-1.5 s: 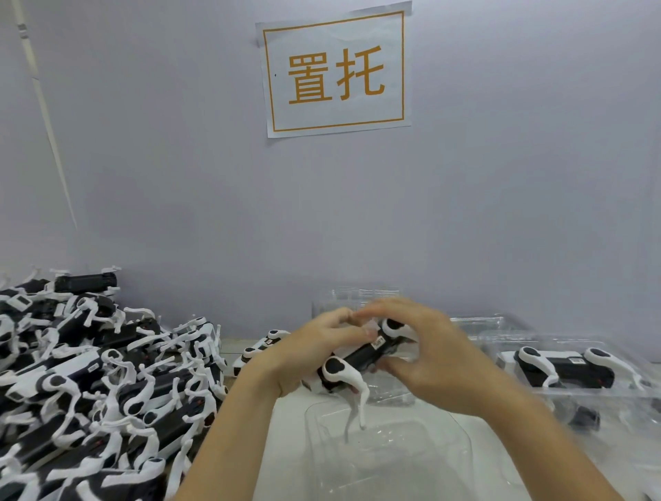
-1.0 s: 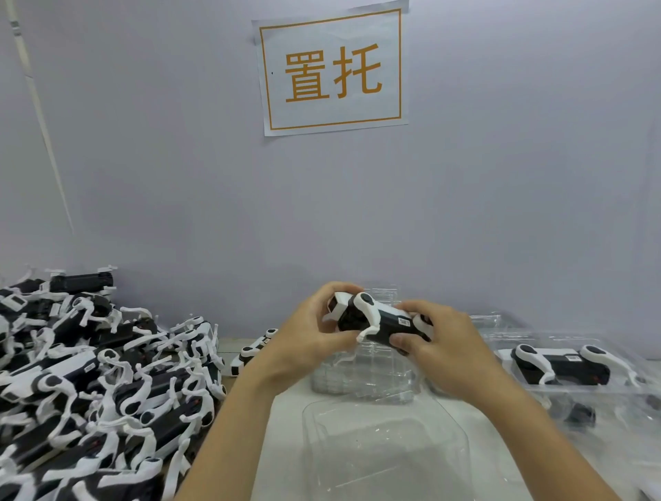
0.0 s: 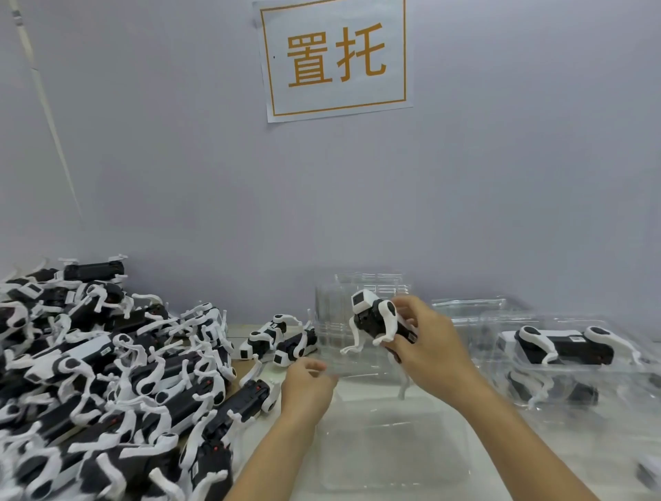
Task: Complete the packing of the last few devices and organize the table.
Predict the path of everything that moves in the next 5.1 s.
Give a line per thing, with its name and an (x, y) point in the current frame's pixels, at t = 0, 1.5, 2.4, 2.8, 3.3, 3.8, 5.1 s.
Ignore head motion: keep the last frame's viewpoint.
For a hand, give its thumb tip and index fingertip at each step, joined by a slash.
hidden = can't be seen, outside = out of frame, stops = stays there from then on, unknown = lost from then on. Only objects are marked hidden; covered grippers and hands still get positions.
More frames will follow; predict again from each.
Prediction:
black and white robot dog: (382, 321) (380, 386) (378, 388) (378, 397) (377, 401) (375, 403) (371, 393)
clear plastic tray: (390, 429) (393, 430) (392, 431) (392, 432) (388, 432) (386, 435) (375, 420)
left hand: (332, 372)/(328, 366) (350, 371)/(354, 372) (349, 379)/(351, 372) (346, 387)/(346, 371) (343, 393)/(346, 371) (343, 392)/(346, 370) (320, 381)/(319, 359)
right hand: (380, 336)/(380, 314) (376, 398)/(383, 405) (378, 404)/(370, 402) (381, 406)/(365, 382) (368, 401)/(360, 379) (355, 406)/(352, 379) (398, 377)/(399, 373)

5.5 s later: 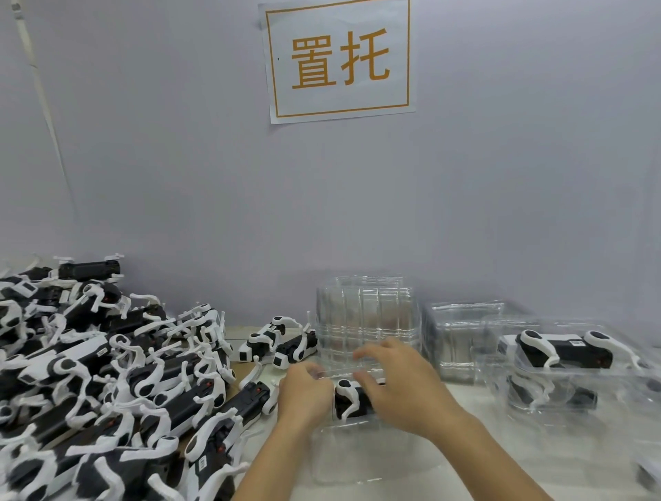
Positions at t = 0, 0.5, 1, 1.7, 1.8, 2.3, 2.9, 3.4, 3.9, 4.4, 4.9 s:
black and white robot dog: (364, 399) (361, 399) (374, 396) (378, 395) (383, 383) (365, 309) (354, 311) (334, 285) (336, 284) (345, 288) (364, 329)
clear plastic tray: (377, 426) (372, 425) (374, 418) (376, 402) (381, 391) (367, 317) (360, 313) (326, 294) (326, 293) (337, 296) (362, 339)
left hand: (322, 385)/(322, 365) (321, 382)/(326, 367) (351, 352)/(358, 338) (404, 431)/(387, 370) (405, 425)/(392, 357) (392, 371)/(375, 305) (394, 341)/(359, 297) (284, 285)/(331, 288) (279, 282)/(333, 282) (288, 285)/(335, 283) (361, 318)/(370, 314)
right hand: (352, 367)/(349, 352) (342, 383)/(360, 408) (401, 365)/(382, 347) (411, 339)/(397, 337) (425, 321)/(412, 317) (399, 306)/(413, 275) (436, 285)/(433, 265) (392, 309)/(391, 280) (379, 318)/(381, 278) (377, 322)/(382, 283) (451, 311)/(430, 271)

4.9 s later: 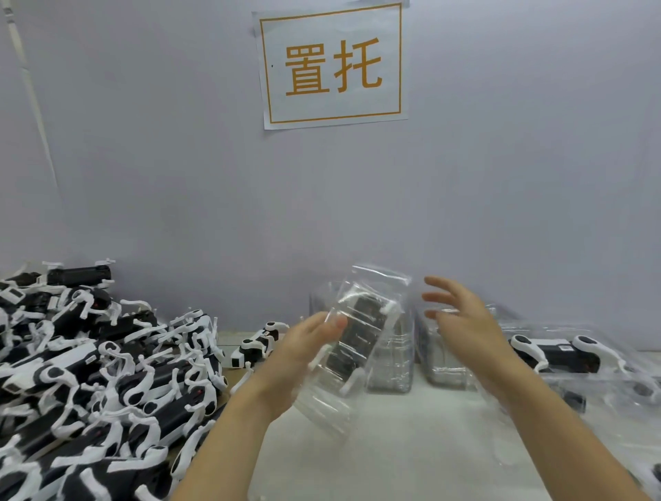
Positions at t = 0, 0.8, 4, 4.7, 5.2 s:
black and white robot dog: (355, 336) (390, 411) hidden outside outside
clear plastic tray: (353, 346) (390, 428) hidden outside outside
left hand: (352, 324)/(362, 320) (401, 384)/(376, 352) unknown
right hand: (442, 317)/(421, 277) (409, 395)/(396, 361) (356, 372)/(349, 338) (442, 339)/(441, 312) (502, 344)/(494, 337)

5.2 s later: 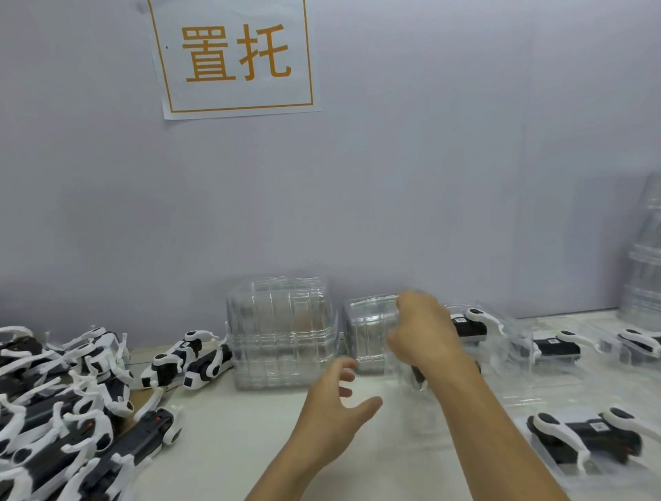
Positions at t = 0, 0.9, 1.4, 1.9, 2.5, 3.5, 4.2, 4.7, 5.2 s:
black and white robot dog: (461, 326) (428, 326) (434, 324) (497, 279) (550, 303) (537, 314) (512, 311) stops
clear plastic tray: (470, 338) (428, 339) (435, 337) (498, 292) (551, 312) (535, 323) (508, 318) stops
left hand: (383, 396)/(364, 361) (401, 398)/(387, 383) (419, 395)/(403, 384) (479, 344)/(456, 332) (526, 347)/(502, 331) (320, 330)/(317, 320) (268, 341)/(267, 335) (266, 336)/(265, 356) (268, 342)/(262, 358)
right hand: (409, 328)/(402, 323) (423, 287)/(438, 282) (489, 324)/(486, 325) (549, 277)/(551, 276) (615, 309)/(609, 307) (563, 297)/(558, 275) (295, 299)/(287, 289) (279, 294)/(276, 292) (277, 281)/(271, 277)

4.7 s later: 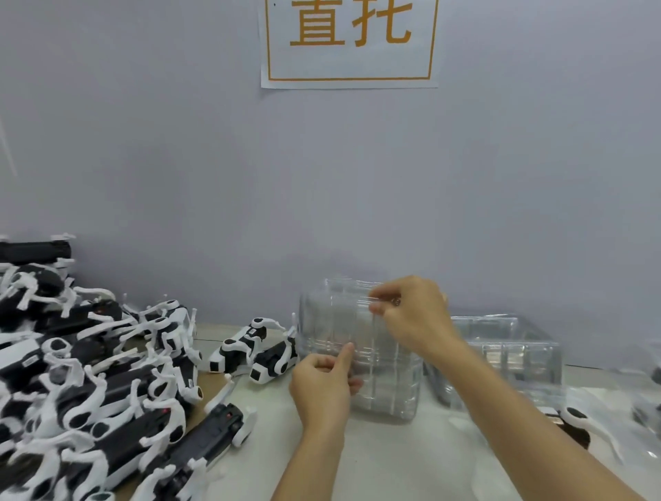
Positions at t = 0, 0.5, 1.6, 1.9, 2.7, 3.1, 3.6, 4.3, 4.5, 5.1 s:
clear plastic tray: (362, 318) (361, 320) (389, 325) (395, 338) (385, 422) outside stops
black and white robot dog: (205, 439) (205, 439) (205, 439) (205, 439) (205, 439) (205, 439) (188, 454) (267, 387) (281, 374) (415, 367)
left hand: (349, 344)/(344, 366) (348, 351)/(341, 369) (313, 354)/(307, 361) (306, 358)/(317, 357) (316, 388)/(310, 394) (271, 383)/(268, 370) (240, 421)/(262, 404) (225, 335)/(220, 327) (224, 324)/(219, 320) (344, 330)/(339, 307)
right hand: (368, 299)/(364, 295) (370, 284)/(363, 279) (457, 349)/(461, 317) (464, 365)/(479, 322) (447, 442)/(439, 423) (428, 455)/(406, 417) (437, 448)/(416, 416) (436, 445)/(414, 414) (410, 421)/(396, 380) (374, 409)/(391, 390)

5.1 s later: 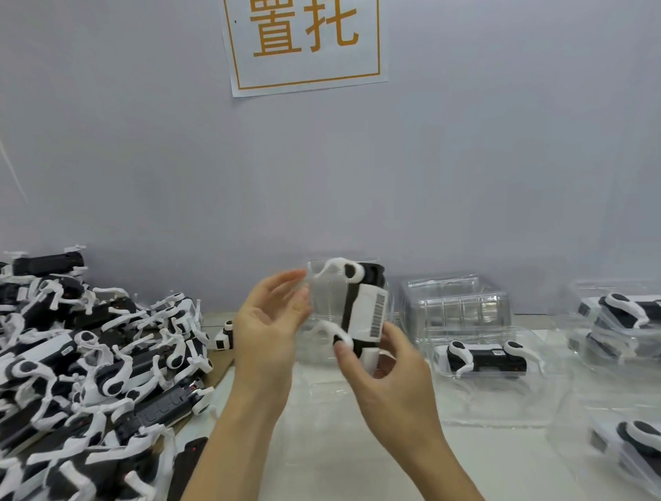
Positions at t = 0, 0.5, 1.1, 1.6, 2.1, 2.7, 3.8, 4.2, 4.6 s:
clear plastic tray: (336, 411) (336, 411) (336, 411) (336, 411) (336, 411) (336, 411) (357, 421) stops
black and white robot dog: (364, 312) (362, 311) (318, 310) (337, 308) (322, 320) (362, 311) (347, 375) (347, 377) (348, 381)
left hand: (309, 291)/(304, 274) (382, 353)/(368, 303) (265, 298)/(296, 300) (301, 314)/(313, 303) (295, 326)/(295, 297) (296, 349)/(293, 330) (322, 354)/(330, 359) (319, 362)/(325, 364) (321, 370)/(324, 361)
right hand: (333, 343)/(347, 330) (377, 314)/(373, 298) (336, 342)/(326, 280) (365, 310)/(354, 286) (335, 323)/(332, 303) (366, 320)/(356, 296) (341, 385)/(331, 366) (339, 378)/(341, 374) (342, 383)/(348, 385)

